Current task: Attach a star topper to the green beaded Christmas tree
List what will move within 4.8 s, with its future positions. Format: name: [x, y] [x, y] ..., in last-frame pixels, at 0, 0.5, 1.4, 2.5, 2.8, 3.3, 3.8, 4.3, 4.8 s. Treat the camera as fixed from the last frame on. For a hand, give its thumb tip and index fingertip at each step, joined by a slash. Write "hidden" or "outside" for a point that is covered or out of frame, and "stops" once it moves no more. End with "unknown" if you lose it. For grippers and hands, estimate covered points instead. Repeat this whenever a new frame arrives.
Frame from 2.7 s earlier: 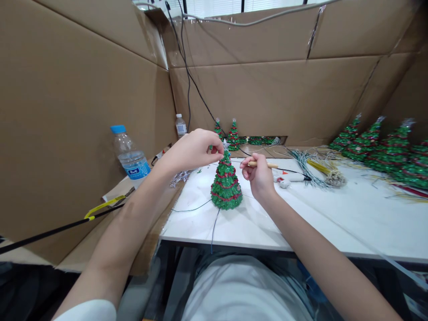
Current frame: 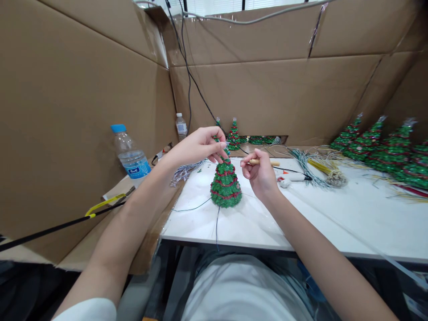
left hand: [229, 146]/[224, 148] [228, 152]/[225, 152] [205, 139]/[205, 145] [227, 158]/[226, 149] [226, 158]/[225, 148] stops
right hand: [254, 149]/[247, 162] [252, 152]/[245, 152] [254, 157]/[248, 157] [251, 158]/[245, 158] stops

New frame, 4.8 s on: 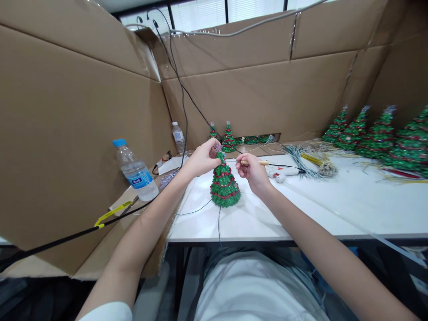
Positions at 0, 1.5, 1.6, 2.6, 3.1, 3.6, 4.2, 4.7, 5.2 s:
wooden-handled awl: [249, 163] [258, 162] stops
left hand: [219, 163]/[220, 152] [219, 161]/[222, 153] [219, 161]/[222, 153] [220, 161]/[222, 153] [220, 161]/[222, 152] [224, 149]/[224, 152] stops

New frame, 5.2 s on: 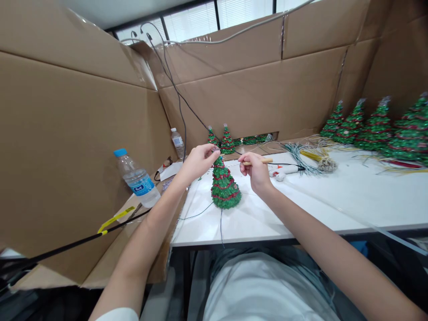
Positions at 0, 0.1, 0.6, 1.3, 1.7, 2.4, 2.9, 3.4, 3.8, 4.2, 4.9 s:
wooden-handled awl: [254, 162] [255, 163] [255, 161] [257, 166] [259, 165] [259, 162] [252, 162] [241, 163] [242, 168] [242, 173] [243, 181]
left hand: [220, 152]/[221, 155] [220, 152]/[221, 155] [220, 153]/[220, 156] [222, 153]/[219, 157] [220, 150]/[217, 156] [214, 150]/[219, 144] [218, 152]/[222, 145] [220, 150]/[221, 151] stops
right hand: [245, 159]/[240, 162] [246, 156]/[240, 159] [244, 150]/[245, 154] [239, 160]/[240, 168] [240, 159]/[240, 166] [244, 153]/[244, 159] [238, 154]/[238, 158] [238, 166]/[235, 162] [241, 177]/[241, 171] [243, 183]/[247, 179] [281, 168]/[277, 166]

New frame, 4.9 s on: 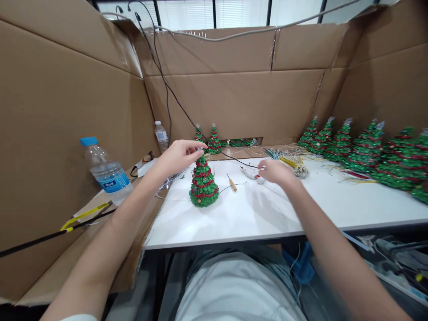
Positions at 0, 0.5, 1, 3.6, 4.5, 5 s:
green and white LED wire: hidden hidden hidden [164, 123] [185, 127] [197, 134]
left hand: [204, 153]/[207, 150] [203, 154]/[206, 151] [204, 153]/[207, 151] [148, 135]/[149, 112] [170, 138]/[176, 129] [183, 140]/[190, 139]
right hand: [263, 173]/[259, 171] [303, 185]/[298, 184] [295, 182]/[294, 182] unknown

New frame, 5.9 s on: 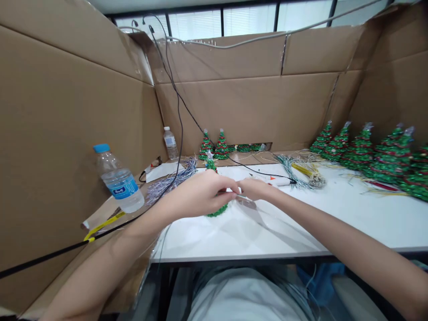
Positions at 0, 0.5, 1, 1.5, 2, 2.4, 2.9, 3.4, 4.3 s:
wooden-handled awl: [241, 189] [244, 186] [249, 198] [241, 212] [245, 209] [245, 211] [245, 212] [244, 213] [247, 210]
green and white LED wire: [241, 196] [233, 226] stops
left hand: [232, 196]/[235, 204] [230, 226]/[231, 230] [230, 224]/[232, 228] [231, 229]/[231, 233] [231, 230]/[232, 234] [229, 230]/[232, 234] [228, 230]/[232, 237] [229, 231]/[232, 235] [231, 228]/[233, 232]
right hand: [237, 198]/[236, 195] [242, 189]/[237, 186] [242, 208]/[243, 205] [235, 207]/[241, 217] [239, 206]/[244, 217] [239, 207]/[245, 219] [239, 209]/[244, 220] [237, 212]/[243, 223] [240, 209]/[243, 218]

